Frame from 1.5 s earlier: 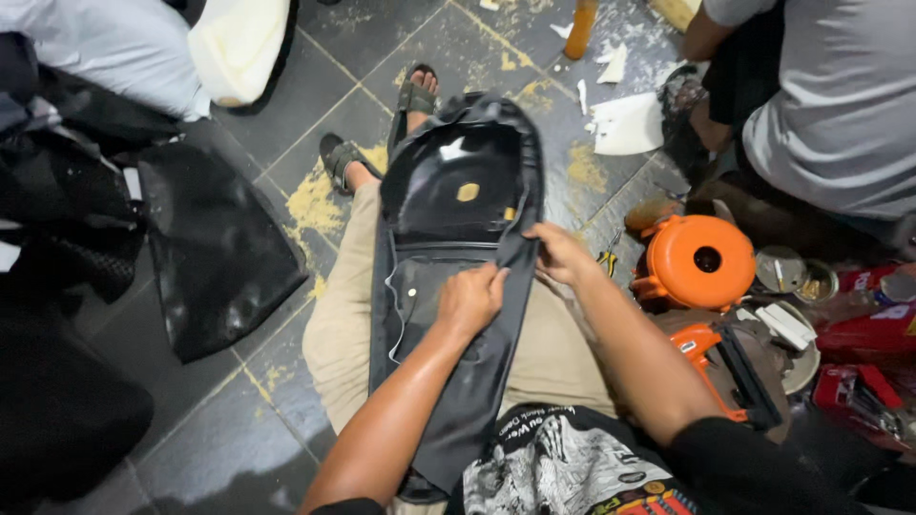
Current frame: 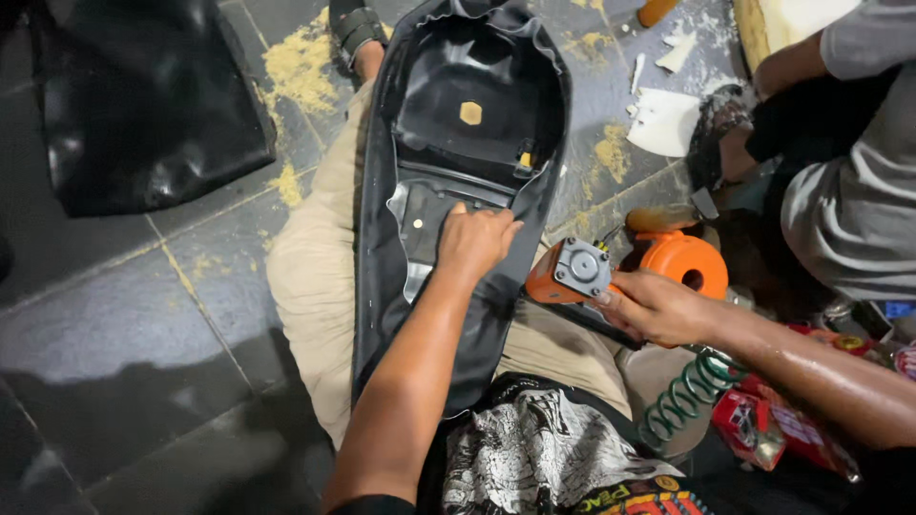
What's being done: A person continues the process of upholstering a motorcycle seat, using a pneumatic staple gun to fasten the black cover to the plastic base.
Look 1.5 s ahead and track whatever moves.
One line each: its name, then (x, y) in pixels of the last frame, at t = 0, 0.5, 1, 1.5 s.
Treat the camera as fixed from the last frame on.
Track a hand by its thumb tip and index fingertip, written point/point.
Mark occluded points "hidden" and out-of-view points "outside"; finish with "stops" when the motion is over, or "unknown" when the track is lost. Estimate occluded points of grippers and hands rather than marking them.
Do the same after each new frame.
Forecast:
orange pneumatic staple gun: (581, 280) (542, 279) (555, 255) (566, 237)
right hand: (600, 303)/(622, 332) (557, 304)/(578, 307) (573, 272)/(597, 282) (587, 257)/(610, 275)

